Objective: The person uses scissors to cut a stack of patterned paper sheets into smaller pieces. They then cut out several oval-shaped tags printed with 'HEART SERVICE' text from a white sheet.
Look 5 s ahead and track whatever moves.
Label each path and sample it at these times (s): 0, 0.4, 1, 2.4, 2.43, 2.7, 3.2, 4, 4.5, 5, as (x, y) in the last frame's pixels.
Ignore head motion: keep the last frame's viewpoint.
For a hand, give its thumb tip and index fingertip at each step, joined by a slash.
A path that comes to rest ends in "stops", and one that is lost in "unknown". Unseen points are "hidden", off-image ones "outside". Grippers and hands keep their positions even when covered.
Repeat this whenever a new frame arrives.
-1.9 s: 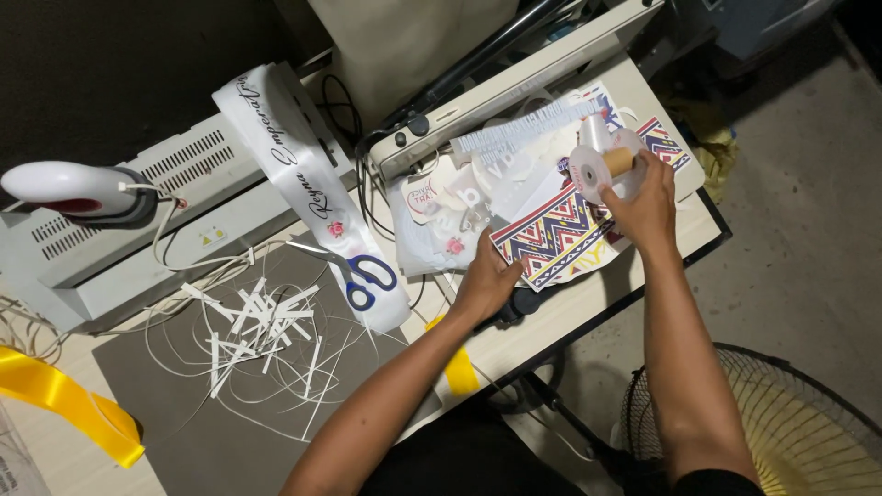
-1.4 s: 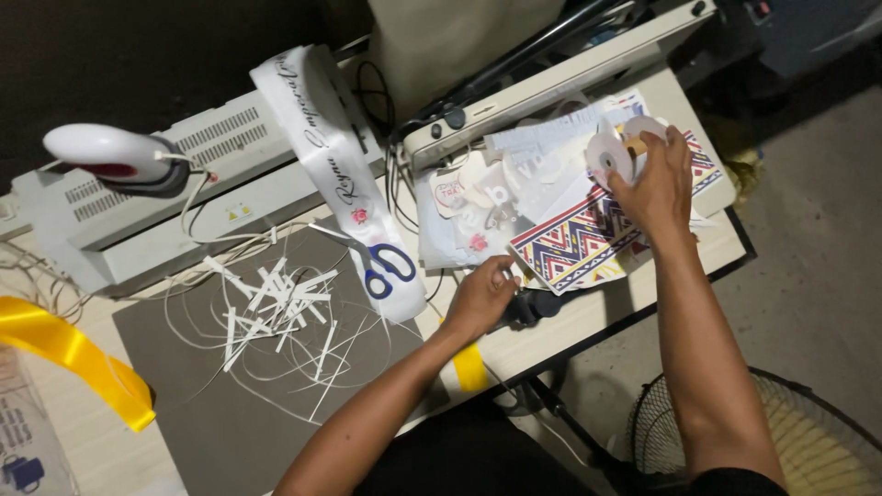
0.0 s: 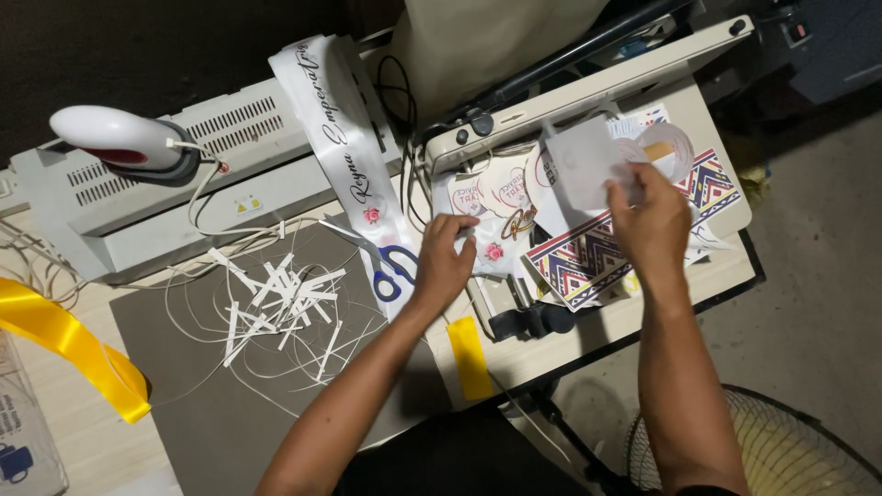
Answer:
translucent sheet with white letters: (588, 164) (600, 164) (602, 167) (589, 168) (589, 168) (593, 169) (541, 191) (477, 195) stops
white HEART SERVICE tag sheet: (491, 193) (491, 193) (491, 193) (499, 175) (497, 175) (481, 185) (426, 206) (334, 356) (221, 419) (176, 420)
stack of white HEART SERVICE tag sheets: hidden hidden hidden (493, 180) (491, 180) (474, 189) (428, 203) (369, 328) (267, 387) (222, 397)
left hand: (473, 240)/(476, 223) (491, 224)/(503, 194) (488, 227)/(505, 189) (497, 202)/(502, 187) (495, 203)/(501, 187) (474, 217)/(484, 199) (375, 198)/(390, 184) (348, 405)/(317, 369) (234, 384)/(272, 354) (206, 386)/(219, 356)
right hand: (604, 188)/(616, 172) (627, 182)/(643, 167) (638, 186)/(671, 154) (624, 186)/(653, 155) (625, 186)/(655, 155) (624, 188)/(654, 155) (599, 216)/(627, 189) (377, 332)/(367, 307) (288, 403)/(296, 373) (342, 334)/(352, 315)

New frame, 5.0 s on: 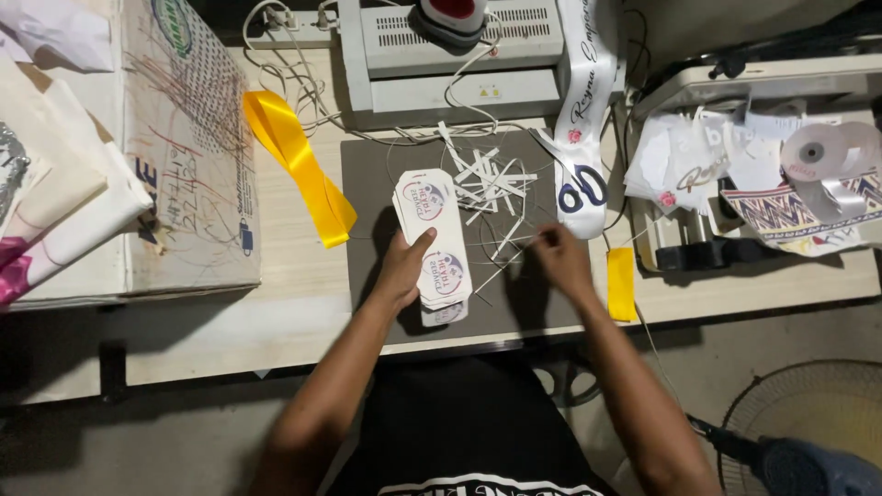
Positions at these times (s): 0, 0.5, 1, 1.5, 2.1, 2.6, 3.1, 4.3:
blue-handled scissors: (569, 172) (557, 180) (558, 182) (551, 235) (542, 194) (520, 218) (494, 244) (504, 248)
white HEART SERVICE tag sheet: (434, 237) (436, 224) (447, 219) (446, 200) (451, 200) (420, 188) (409, 169) (416, 159)
stack of white HEART SERVICE tag sheets: (436, 248) (434, 227) (446, 242) (446, 249) stops
left hand: (433, 232)/(438, 217) (437, 226)/(432, 215) (443, 211)/(438, 204) (431, 197)/(421, 194) (463, 215)/(456, 199) (466, 215)/(468, 206) (468, 200)/(469, 188) (469, 203)/(468, 189)
right hand: (530, 241)/(536, 232) (568, 205)/(578, 188) (563, 210)/(575, 192) (539, 253)/(543, 244) (504, 226)/(513, 217) (490, 253)/(502, 244) (478, 288)/(479, 275) (494, 282)/(503, 282)

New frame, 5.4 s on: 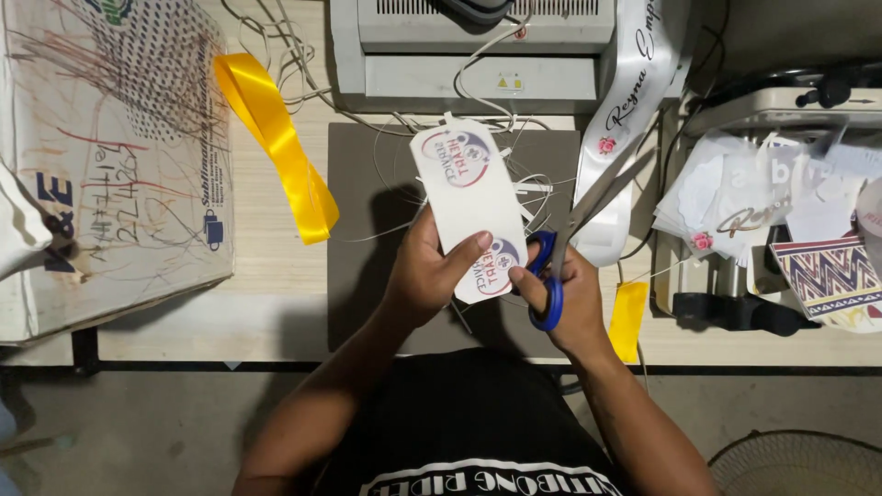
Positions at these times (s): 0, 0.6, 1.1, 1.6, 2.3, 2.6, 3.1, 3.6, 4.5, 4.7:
blue-handled scissors: (562, 237) (515, 296) (515, 294) (517, 295) (516, 289) (521, 282) (531, 275) (537, 263) (552, 247) (557, 255)
white HEART SERVICE tag sheet: (471, 209) (460, 187) (471, 190) (469, 187) (467, 184) (477, 199) (484, 210) (491, 224) (495, 243) (482, 240)
left hand: (496, 256)/(500, 222) (469, 222)/(464, 187) (476, 227)/(470, 191) (477, 227)/(471, 187) (476, 222)/(470, 186) (482, 232)/(477, 199) (488, 245)/(487, 209) (495, 259)/(494, 222) (490, 271)/(499, 233) (480, 270)/(492, 225)
right hand: (514, 269)/(520, 264) (490, 341)/(494, 325) (491, 339)/(497, 329) (492, 336)/(498, 331) (492, 326)/(501, 330) (490, 324)/(498, 322) (498, 312)/(490, 294) (496, 305)/(494, 276) (524, 289)/(522, 277) (538, 292)/(545, 295)

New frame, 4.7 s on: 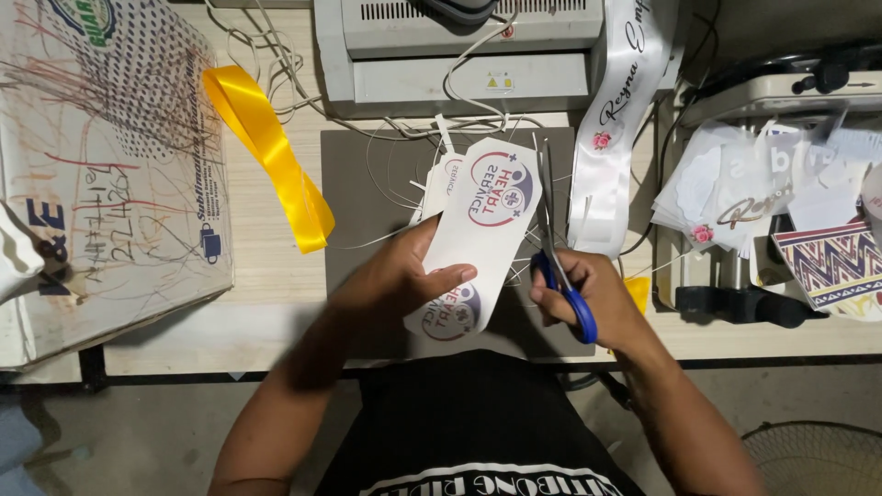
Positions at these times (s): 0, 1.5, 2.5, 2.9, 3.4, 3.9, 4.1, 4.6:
blue-handled scissors: (551, 252) (565, 262) (543, 235) (513, 280) (520, 280) (531, 284) (534, 283) (541, 287)
white HEART SERVICE tag sheet: (473, 241) (448, 252) (421, 236) (397, 222) (403, 220) (403, 197) (406, 187) (414, 177)
left hand: (471, 271)/(482, 225) (445, 277)/(458, 232) (492, 255)/(482, 211) (476, 240)/(477, 218) (478, 239)/(477, 199) (470, 243)/(470, 181) (467, 248)/(478, 182) (463, 249)/(480, 177)
right hand: (533, 291)/(541, 293) (562, 309)/(573, 304) (507, 268)/(511, 252) (488, 327)/(489, 312) (496, 322)/(499, 315) (524, 326)/(534, 325) (531, 330)/(544, 330) (543, 336)/(554, 333)

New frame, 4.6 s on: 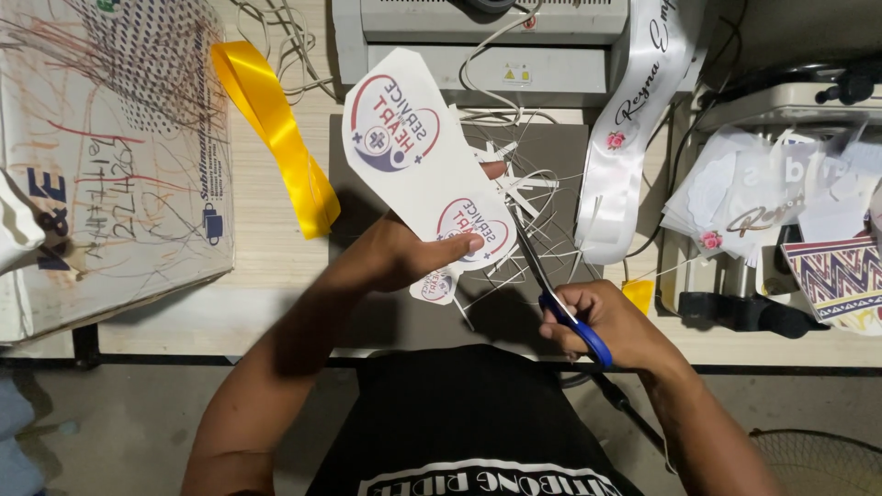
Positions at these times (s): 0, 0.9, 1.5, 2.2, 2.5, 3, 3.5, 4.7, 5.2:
blue-handled scissors: (547, 287) (540, 263) (538, 264) (544, 268) (554, 271) (566, 278) (561, 265) (540, 255) (537, 256)
white HEART SERVICE tag sheet: (430, 168) (471, 233) (481, 261) (472, 266) (462, 269) (449, 274) (434, 247) (373, 195) (373, 195)
white HEART SERVICE tag sheet: (466, 177) (466, 177) (466, 177) (466, 177) (466, 177) (466, 177) (466, 177) (466, 177) (452, 204)
left hand: (477, 244)/(496, 172) (467, 208)/(482, 212) (485, 234)/(490, 250) (483, 228)/(491, 245) (480, 230)/(463, 266) (472, 238)/(455, 256) (447, 225)/(444, 232) (436, 209)/(422, 176) (462, 224)/(433, 181)
right hand: (546, 336)/(558, 333) (510, 306)/(514, 291) (507, 309)/(515, 300) (529, 309)/(538, 312) (547, 316)/(558, 316) (567, 325)/(578, 321) (553, 317)/(562, 310) (519, 271)/(529, 276) (515, 274)/(532, 282)

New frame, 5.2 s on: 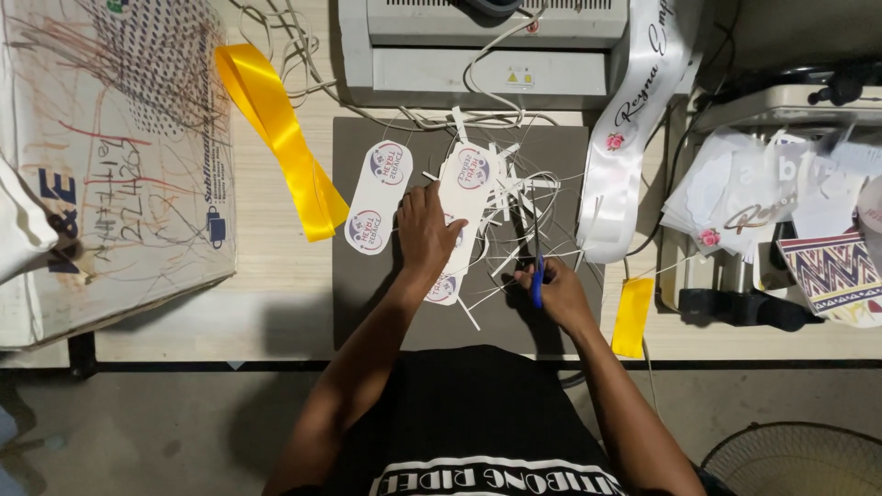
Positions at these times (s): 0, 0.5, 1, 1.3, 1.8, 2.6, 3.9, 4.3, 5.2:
blue-handled scissors: (539, 256) (537, 256) (536, 256) (544, 257) (545, 230) (529, 269) (549, 277) (552, 279) (524, 276)
white HEART SERVICE tag sheet: (460, 204) (469, 204) (471, 202) (477, 205) (537, 257) hidden hidden hidden (503, 239)
left hand: (464, 225)/(435, 182) (452, 218)/(437, 177) (443, 207)/(436, 199) (440, 205)/(435, 199) (485, 231)/(486, 222) (479, 235)/(485, 230) (465, 234)/(452, 236) (456, 238)/(452, 233) (488, 241)/(493, 248)
right hand: (517, 274)/(534, 282) (517, 274)/(533, 282) (515, 274)/(531, 280) (517, 274)/(527, 276) (509, 265)/(516, 255) (502, 307)/(502, 296) (550, 324)/(553, 317) (550, 326)/(555, 323) (501, 317)/(505, 313)

